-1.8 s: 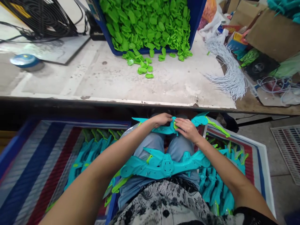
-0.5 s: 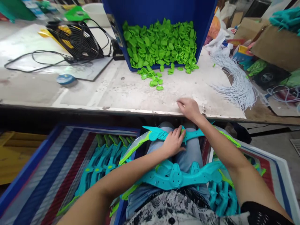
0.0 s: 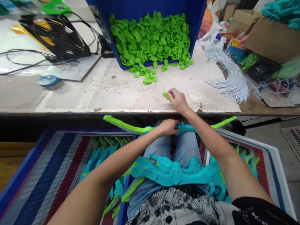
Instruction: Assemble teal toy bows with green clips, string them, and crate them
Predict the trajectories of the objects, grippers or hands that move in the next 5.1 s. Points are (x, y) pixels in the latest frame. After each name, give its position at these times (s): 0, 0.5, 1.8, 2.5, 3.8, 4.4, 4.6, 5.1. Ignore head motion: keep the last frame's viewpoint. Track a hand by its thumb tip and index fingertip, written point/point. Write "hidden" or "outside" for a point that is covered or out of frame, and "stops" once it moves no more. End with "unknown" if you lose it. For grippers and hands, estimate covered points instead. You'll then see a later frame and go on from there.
teal toy bow with green tips: (178, 128) (183, 128) (181, 128) (180, 129) (176, 136) (173, 134) stops
small green clip: (166, 95) (186, 132) hidden hidden (178, 133) (175, 132) stops
white bowstring: hidden hidden hidden hidden (237, 116) (239, 133) (238, 133) (234, 132)
left hand: (179, 132)/(179, 126) (186, 129)/(181, 130) (185, 134)/(180, 128) (185, 134)/(179, 129) (190, 150)/(194, 145) (224, 156)/(227, 156) (226, 156)/(228, 158) (233, 160)/(229, 160)
right hand: (168, 94)/(166, 95) (185, 134)/(185, 133) (179, 133)/(179, 134) (178, 136)/(180, 136) (236, 124)/(234, 124) (235, 155)/(234, 157) (235, 156)/(233, 157) (231, 156)/(228, 155)

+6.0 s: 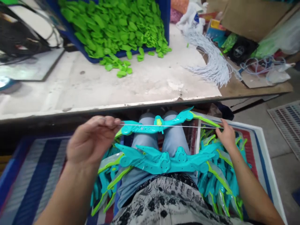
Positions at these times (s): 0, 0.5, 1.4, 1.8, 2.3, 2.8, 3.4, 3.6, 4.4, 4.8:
teal toy bow with green tips: (158, 125) (157, 124) (159, 123) (153, 124) (154, 128) (142, 136) (148, 138) (146, 141) (147, 134) (148, 133)
white bowstring: (169, 126) (171, 147) (156, 131) (157, 130) (152, 135) (140, 139) (88, 116) (100, 119) (151, 131) (152, 130)
left hand: (106, 119)/(104, 124) (147, 143)/(148, 145) (89, 107)/(93, 110) (92, 107)/(94, 111) (92, 109)/(89, 108) (80, 125)/(84, 124) (92, 126)/(95, 125) (82, 118)/(93, 118) (75, 116)/(83, 116) (77, 113)/(80, 117)
right hand: (217, 126)/(219, 117) (147, 130)/(140, 123) (155, 127)/(151, 121) (155, 127)/(151, 121) (157, 129)/(151, 123) (92, 121)/(90, 120) (87, 70)/(91, 75) (72, 111)/(75, 114) (80, 112)/(77, 115) (81, 116)/(76, 115)

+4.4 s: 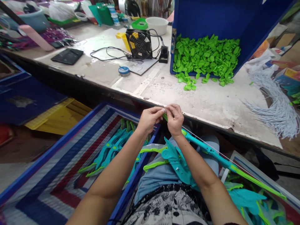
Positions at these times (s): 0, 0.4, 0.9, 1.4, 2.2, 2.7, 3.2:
teal toy bow with green tips: (208, 149) (208, 149) (209, 150) (209, 149) (213, 149) (214, 146) (208, 140)
white bowstring: (213, 149) (213, 148) (215, 144) (215, 145) (218, 145) (222, 142) (221, 137)
left hand: (167, 111)/(166, 111) (166, 108)/(164, 111) (167, 113)/(171, 112) (170, 110)/(170, 111) (175, 110)/(173, 113) (176, 107)/(176, 110) (173, 103)/(172, 101)
right hand: (167, 108)/(164, 109) (167, 111)/(164, 109) (171, 110)/(168, 111) (173, 109)/(171, 110) (177, 110)/(175, 112) (187, 112)/(183, 113) (203, 141)/(203, 133)

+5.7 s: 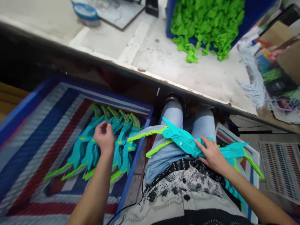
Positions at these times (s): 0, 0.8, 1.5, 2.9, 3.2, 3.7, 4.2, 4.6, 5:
teal toy bow with green tips: (201, 148) (202, 119) (198, 118) (197, 119) (198, 119) (199, 117) (205, 113) (205, 113) (202, 113)
small green clip: hidden hidden (204, 76) (196, 120) (200, 118) hidden hidden hidden hidden
small green clip: hidden hidden hidden (201, 62) (201, 62) (204, 91) (207, 118) (203, 118) hidden
left hand: (112, 125)/(109, 123) (193, 150)/(190, 144) (199, 119)/(195, 110) (201, 116)/(200, 116) (200, 117)/(200, 113) (199, 121)/(200, 114) (209, 113)/(202, 114) (211, 113)/(203, 115) (206, 118)/(200, 113)
right hand: (199, 154)/(193, 139) (205, 92)/(199, 90) (204, 79)/(202, 76) (197, 120)/(197, 112) (206, 98)/(202, 100) (200, 66)/(198, 67) (208, 118)/(204, 115) (204, 118)/(201, 115) (202, 119)/(206, 119)

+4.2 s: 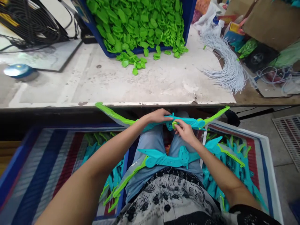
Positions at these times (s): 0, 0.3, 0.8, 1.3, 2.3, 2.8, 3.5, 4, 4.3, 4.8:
teal toy bow with green tips: (172, 120) (171, 120) (171, 120) (171, 121) (169, 130) stops
teal toy bow with green tips: (184, 158) (184, 158) (184, 158) (184, 158) (183, 156) (184, 159) (183, 158) (183, 159) (182, 160) (171, 151)
small green clip: (135, 71) (135, 71) (135, 71) (135, 71) (167, 124) (187, 157) (185, 159) (186, 157) (184, 157) hidden
left hand: (174, 120)/(170, 122) (174, 119)/(169, 122) (174, 125)/(169, 120) (173, 125)/(170, 120) (184, 159)/(179, 149) (184, 151)/(184, 150) (185, 155)/(183, 149) (182, 168)/(187, 151) (178, 174)/(182, 154) (168, 158)/(171, 149)
right hand: (175, 125)/(172, 122) (172, 126)/(171, 122) (170, 127)/(178, 124) (169, 126)/(171, 128) (139, 76)/(139, 78) (187, 159)/(187, 158) (183, 159)/(191, 148) (183, 123)/(181, 119) (146, 73)/(145, 68) (158, 78)/(159, 80)

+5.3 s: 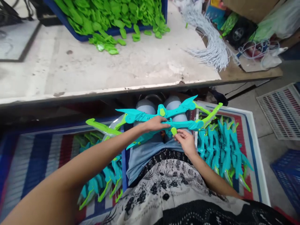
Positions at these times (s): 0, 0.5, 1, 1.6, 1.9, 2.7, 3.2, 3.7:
teal toy bow with green tips: (170, 126) (168, 126) (167, 127) (165, 134) (163, 135) (165, 138) (168, 136) (168, 136)
small green clip: (174, 131) (171, 133) (168, 136) (162, 130) (160, 135) (154, 141) hidden hidden
white bowstring: hidden hidden hidden hidden (218, 67) (220, 103) (214, 96) (210, 97)
left hand: (171, 126)/(167, 127) (173, 129)/(166, 126) (172, 132)/(164, 129) (162, 137)/(170, 131) (159, 139)/(171, 134) (197, 122)/(194, 119) (205, 120)/(207, 121) (210, 122)/(212, 122)
right hand: (174, 133)/(175, 132) (171, 134)/(175, 132) (167, 136)/(168, 134) (180, 140)/(178, 141) (216, 74)/(214, 69) (220, 131)/(218, 130) (217, 119)/(214, 121) (213, 119)/(210, 120)

